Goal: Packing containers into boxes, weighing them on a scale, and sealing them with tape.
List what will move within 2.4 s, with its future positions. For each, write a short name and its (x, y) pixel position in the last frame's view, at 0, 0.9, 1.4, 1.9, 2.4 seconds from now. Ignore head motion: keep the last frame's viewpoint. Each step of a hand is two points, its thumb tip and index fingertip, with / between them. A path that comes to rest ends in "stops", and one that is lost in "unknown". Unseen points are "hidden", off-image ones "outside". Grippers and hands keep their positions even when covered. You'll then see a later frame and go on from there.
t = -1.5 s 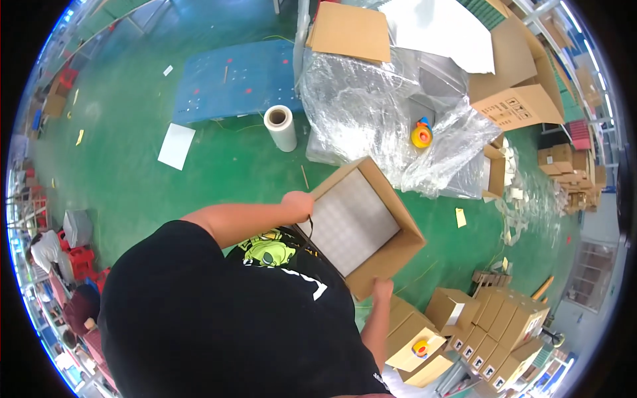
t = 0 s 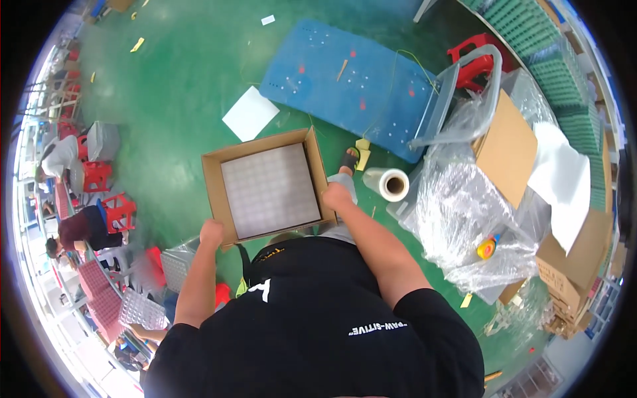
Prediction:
open cardboard box with white foam liner: (268, 187) (304, 121) (397, 187) (429, 337) (440, 370)
left hand: (219, 231)/(220, 231) (234, 150)/(231, 150) (300, 131)/(284, 127) (430, 302)/(426, 293) (462, 348)/(461, 342)
right hand: (327, 192)/(331, 191) (364, 148)/(363, 151) (407, 277)/(404, 279) (386, 370)/(381, 368) (397, 390)/(394, 389)

